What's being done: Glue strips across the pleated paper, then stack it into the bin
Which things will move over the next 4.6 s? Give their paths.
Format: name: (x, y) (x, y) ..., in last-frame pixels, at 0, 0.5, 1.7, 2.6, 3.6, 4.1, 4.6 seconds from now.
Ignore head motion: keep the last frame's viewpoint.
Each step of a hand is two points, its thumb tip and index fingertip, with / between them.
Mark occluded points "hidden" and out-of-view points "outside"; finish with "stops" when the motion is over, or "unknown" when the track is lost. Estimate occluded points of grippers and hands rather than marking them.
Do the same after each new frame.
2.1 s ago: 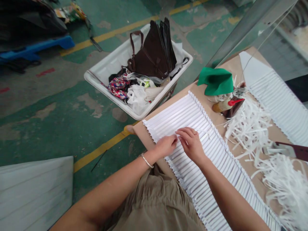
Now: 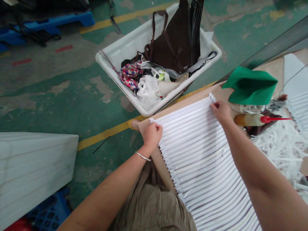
thin white adhesive strip: hidden hidden (193, 139) (184, 112) (184, 112) hidden hidden
left hand: (160, 126)/(159, 130) (159, 127)/(159, 130) (170, 142)/(169, 146) (156, 123)/(156, 127) (157, 122)/(157, 126) (158, 130)/(157, 127) (169, 141)/(168, 138)
right hand: (211, 106)/(213, 107) (212, 106)/(214, 106) (220, 139)/(220, 142) (209, 102)/(211, 104) (209, 102)/(211, 102) (235, 141)/(236, 142) (253, 164)/(250, 166)

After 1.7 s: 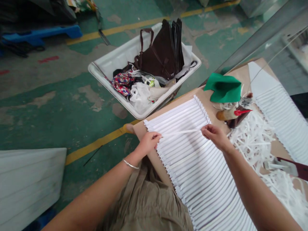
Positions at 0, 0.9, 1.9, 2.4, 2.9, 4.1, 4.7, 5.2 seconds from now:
thin white adhesive strip: (181, 133) (173, 112) (173, 113) hidden hidden hidden hidden hidden
thin white adhesive strip: hidden hidden hidden hidden hidden (176, 125) (172, 109) (172, 109)
left hand: (162, 137)/(162, 141) (150, 124)/(150, 127) (150, 123)/(150, 126) (151, 129)/(151, 127) (161, 137)/(161, 135) (153, 132)/(154, 135) (150, 121)/(149, 124) (150, 120)/(150, 124)
right hand: (202, 130)/(203, 133) (193, 103)/(195, 104) (193, 102)/(195, 103) (216, 133)/(218, 134) (233, 151)/(232, 153) (199, 119)/(202, 122) (192, 101)/(193, 102) (192, 99)/(194, 101)

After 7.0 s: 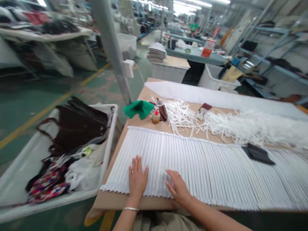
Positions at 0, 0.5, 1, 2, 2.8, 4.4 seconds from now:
black leather smoothing pad: (258, 154) (258, 154) (268, 146) (273, 194) (233, 146) (220, 154)
left hand: (145, 169)/(139, 159) (183, 175)/(181, 165) (262, 167)/(252, 164) (276, 200)/(278, 207) (257, 198)/(246, 193) (238, 194)/(229, 196)
right hand: (166, 184)/(164, 171) (254, 175)/(252, 167) (275, 147)/(272, 148) (283, 182)/(270, 183) (236, 145)/(230, 141) (225, 153)/(220, 150)

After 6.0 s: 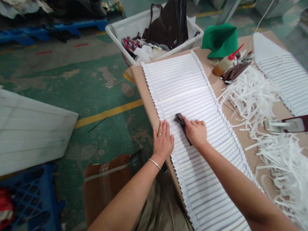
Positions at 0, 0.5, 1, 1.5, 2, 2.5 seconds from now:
black leather smoothing pad: (183, 127) (166, 116) (173, 102) (207, 84) (202, 77) (189, 66)
left hand: (173, 135)/(169, 123) (167, 125)/(165, 113) (161, 111)/(158, 100) (157, 104)/(154, 93) (157, 96)/(154, 86) (152, 77)/(149, 67)
right hand: (193, 123)/(190, 115) (176, 115)/(173, 107) (178, 98)/(177, 91) (207, 80)/(210, 75) (204, 71)/(206, 69) (191, 63)/(191, 61)

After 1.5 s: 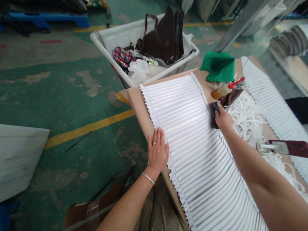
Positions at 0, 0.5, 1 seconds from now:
black leather smoothing pad: (214, 115) (208, 107) (195, 94)
left hand: (167, 142)/(162, 129) (165, 131)/(161, 119) (157, 108)/(154, 97)
right hand: (214, 112)/(216, 106) (211, 103)/(212, 99) (197, 92)/(196, 88)

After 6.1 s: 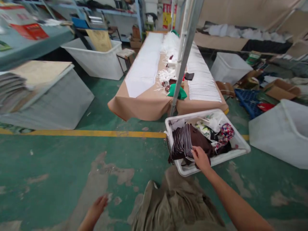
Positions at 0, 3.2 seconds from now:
stack of brown leather bag panels: (189, 142) (195, 138)
left hand: (117, 189)/(115, 192) (208, 153)/(208, 148)
right hand: (192, 152)/(191, 149) (208, 153)/(205, 156)

